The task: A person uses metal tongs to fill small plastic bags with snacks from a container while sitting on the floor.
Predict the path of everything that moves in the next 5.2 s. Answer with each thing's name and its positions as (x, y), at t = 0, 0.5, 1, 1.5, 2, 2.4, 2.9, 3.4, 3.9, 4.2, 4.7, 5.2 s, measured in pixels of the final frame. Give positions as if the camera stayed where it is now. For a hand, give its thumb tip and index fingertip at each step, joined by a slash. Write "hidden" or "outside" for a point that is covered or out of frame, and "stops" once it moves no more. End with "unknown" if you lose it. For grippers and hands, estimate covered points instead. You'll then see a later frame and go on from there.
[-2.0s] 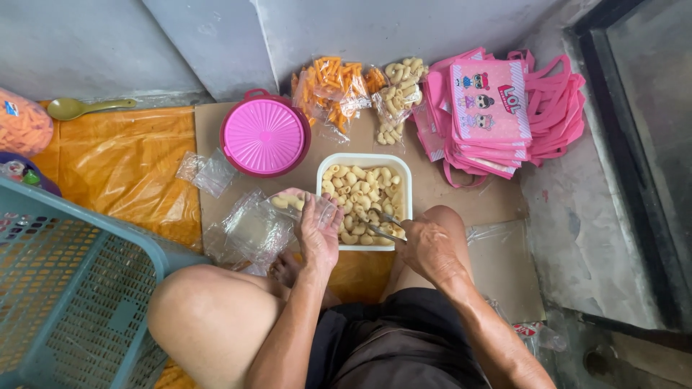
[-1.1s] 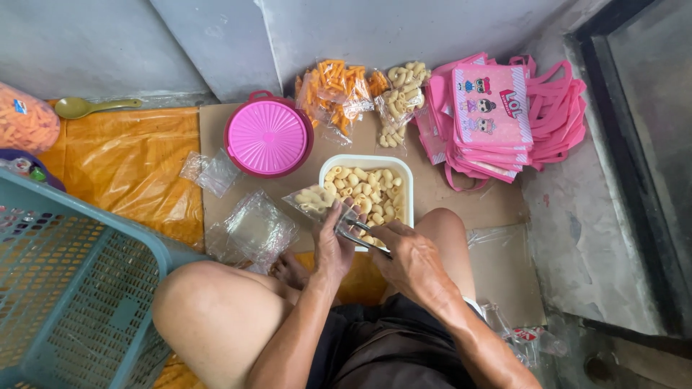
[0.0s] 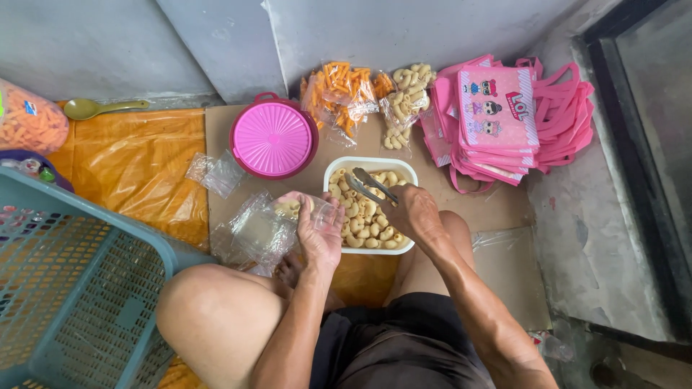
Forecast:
metal tongs: (376, 191) (383, 192) (396, 192) (369, 190) (386, 212) (368, 236) (364, 235) (370, 194) (385, 204) (372, 190) (384, 216) (377, 238)
right hand: (381, 205)/(387, 198) (391, 211)/(396, 200) (409, 210)/(411, 201) (373, 209)/(379, 195) (404, 228)/(405, 215) (381, 258)/(377, 236) (378, 257)/(375, 239) (385, 212)/(384, 201) (398, 220)/(399, 209) (385, 202)/(384, 197) (401, 239)/(401, 223) (390, 261)/(386, 236)

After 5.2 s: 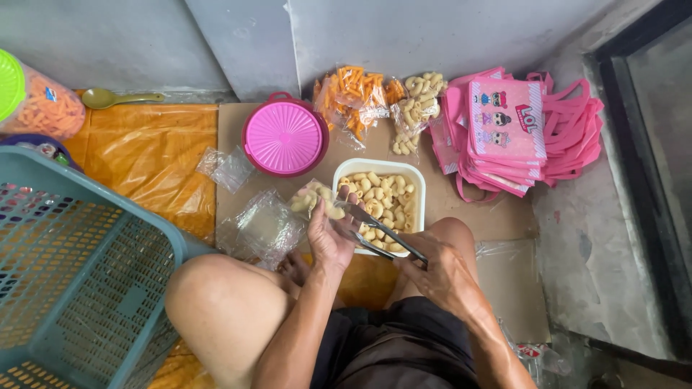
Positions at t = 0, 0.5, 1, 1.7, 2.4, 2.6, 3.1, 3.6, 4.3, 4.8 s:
metal tongs: (384, 237) (374, 247) (384, 209) (375, 198) (362, 233) (358, 236) (370, 240) (375, 238) (387, 220) (366, 184)
small clear plastic bag with macaroni snacks: (318, 202) (314, 204) (287, 209) (294, 218) (301, 216) (303, 217) (303, 214) (304, 213) (296, 214) (305, 213)
left hand: (322, 197)/(328, 192) (325, 205)/(331, 191) (304, 204)/(307, 196) (309, 211)/(311, 203) (311, 209)/(319, 197) (315, 209)/(320, 199) (324, 208)/(330, 195) (323, 209)/(316, 198) (318, 211)/(315, 200) (279, 215)/(310, 197)
right hand: (396, 259)/(393, 235) (388, 266)/(382, 248) (391, 230)/(395, 215) (384, 218)/(388, 206) (377, 257)/(378, 243) (371, 260)/(375, 242) (386, 264)/(386, 246) (390, 264)/(390, 245) (400, 241)/(403, 224) (388, 197)/(385, 189)

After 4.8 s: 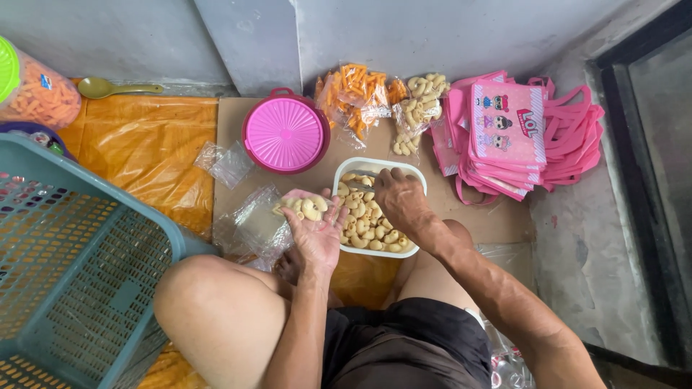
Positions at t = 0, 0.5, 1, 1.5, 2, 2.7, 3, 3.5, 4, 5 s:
metal tongs: (368, 182) (382, 180) (377, 231) (372, 233) (408, 213) (403, 220) (370, 235) (376, 236) (368, 248) (388, 210)
left hand: (279, 210)/(310, 193) (278, 210)/(311, 193) (283, 210)/(315, 192) (300, 202)/(318, 191) (312, 200)/(313, 187) (307, 202)/(311, 190) (305, 203)/(307, 193) (303, 202)/(311, 196) (306, 203)/(314, 191) (337, 210)/(338, 211)
right hand: (389, 195)/(386, 188) (403, 189)/(399, 190) (402, 246)/(397, 230) (393, 253)/(390, 236) (424, 235)/(427, 220) (420, 239)/(421, 231) (384, 258)/(385, 243) (396, 260)/(393, 240) (385, 271)/(383, 250) (376, 238)/(396, 207)

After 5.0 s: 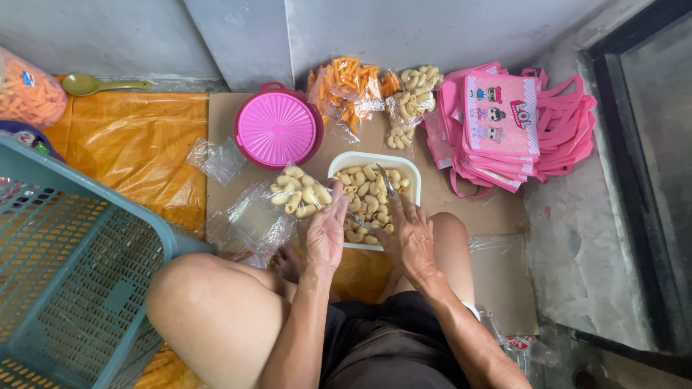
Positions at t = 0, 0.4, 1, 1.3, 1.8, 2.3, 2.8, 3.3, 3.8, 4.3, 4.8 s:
small clear plastic bag with macaroni snacks: (303, 193) (321, 200) (360, 265) (359, 255) (357, 257) (360, 263) (358, 262) (358, 261) (358, 260) (356, 264) (351, 257)
left hand: (331, 206)/(332, 207) (348, 217)/(337, 191) (389, 256)/(387, 248) (384, 245)/(377, 233) (381, 235)/(385, 237) (388, 244)/(376, 218) (382, 240)/(366, 215) (382, 241)/(369, 217) (383, 243)/(371, 218) (384, 245)/(372, 217) (382, 250)/(370, 218)
right hand: (372, 233)/(391, 202) (358, 206)/(350, 217) (397, 236)/(394, 231) (407, 234)/(404, 232) (403, 232)/(397, 235) (401, 234)/(396, 241) (400, 234)/(393, 239) (391, 236)/(389, 241) (390, 240)/(394, 229) stops

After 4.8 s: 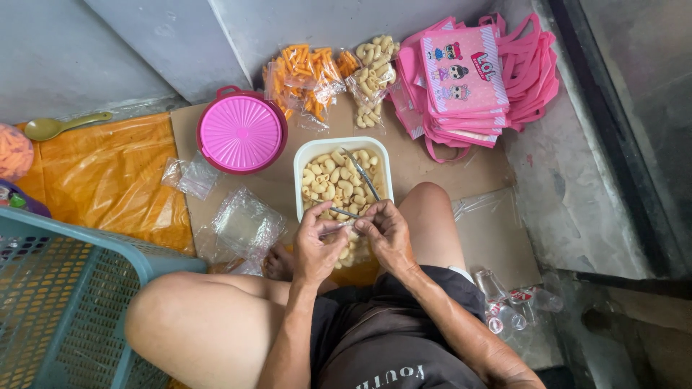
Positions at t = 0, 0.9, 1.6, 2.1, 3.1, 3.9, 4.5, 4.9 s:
small clear plastic bag with macaroni snacks: (346, 243) (356, 249) (357, 240) (359, 238) (360, 49) stops
left hand: (350, 233)/(332, 204) (346, 232)/(339, 217) (336, 230)/(319, 221) (335, 226)/(316, 220) (177, 257)/(150, 256) (241, 230)/(231, 209) (241, 227)/(235, 223) (231, 229)/(226, 229)
right hand: (358, 221)/(364, 214) (351, 238)/(352, 220) (378, 218)/(388, 211) (381, 213)/(391, 211) (429, 140)/(432, 130) (394, 217)/(392, 212) (394, 221)/(393, 217) (392, 216)/(395, 207)

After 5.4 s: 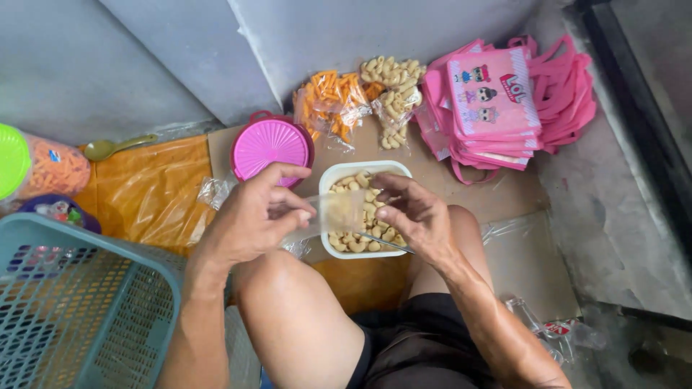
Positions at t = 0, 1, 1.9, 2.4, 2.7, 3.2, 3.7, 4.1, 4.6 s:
metal tongs: (387, 225) (387, 212) (424, 243) (397, 240) (401, 235) (388, 249) (422, 194) (413, 183) (426, 182)
small empty clear plastic bag: (336, 212) (317, 182) (337, 185) (357, 204) (340, 208) (324, 210) (322, 204) (324, 202) (318, 202)
left hand: (301, 218)/(309, 172) (346, 186)/(338, 190) (360, 193)/(343, 187) (405, 213)/(380, 194) (387, 207)/(368, 194) (349, 194)/(345, 194) (329, 182)/(334, 189) (328, 179)/(335, 189) (310, 179)/(321, 187)
right hand: (371, 213)/(377, 178) (398, 240)/(407, 207) (429, 271)/(431, 245) (399, 268)/(406, 240) (411, 257)/(415, 235) (399, 275)/(398, 249) (442, 215)/(444, 195) (442, 186)/(442, 181) (457, 189)/(453, 182)

